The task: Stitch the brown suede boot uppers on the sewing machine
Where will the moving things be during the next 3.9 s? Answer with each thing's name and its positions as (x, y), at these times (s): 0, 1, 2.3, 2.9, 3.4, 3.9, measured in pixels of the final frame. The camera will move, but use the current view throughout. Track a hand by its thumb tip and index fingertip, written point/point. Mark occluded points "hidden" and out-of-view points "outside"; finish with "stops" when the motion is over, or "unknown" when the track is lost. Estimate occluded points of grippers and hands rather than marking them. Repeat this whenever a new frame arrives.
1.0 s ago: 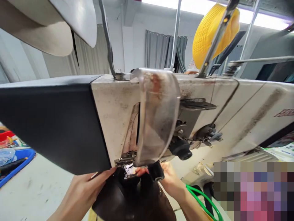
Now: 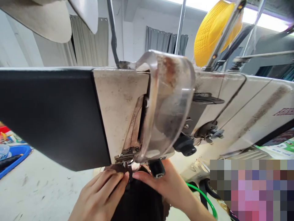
brown suede boot upper: (137, 201) (134, 196) (137, 196) (131, 194) (126, 195) (128, 196)
small metal thread snips: (160, 184) (146, 187) (147, 179) (146, 187) (145, 195) (147, 184)
right hand: (134, 170)/(139, 180) (150, 181)/(129, 169) (145, 175)/(130, 167) (137, 176)/(125, 178) (139, 183)/(128, 178) (139, 177)/(129, 171)

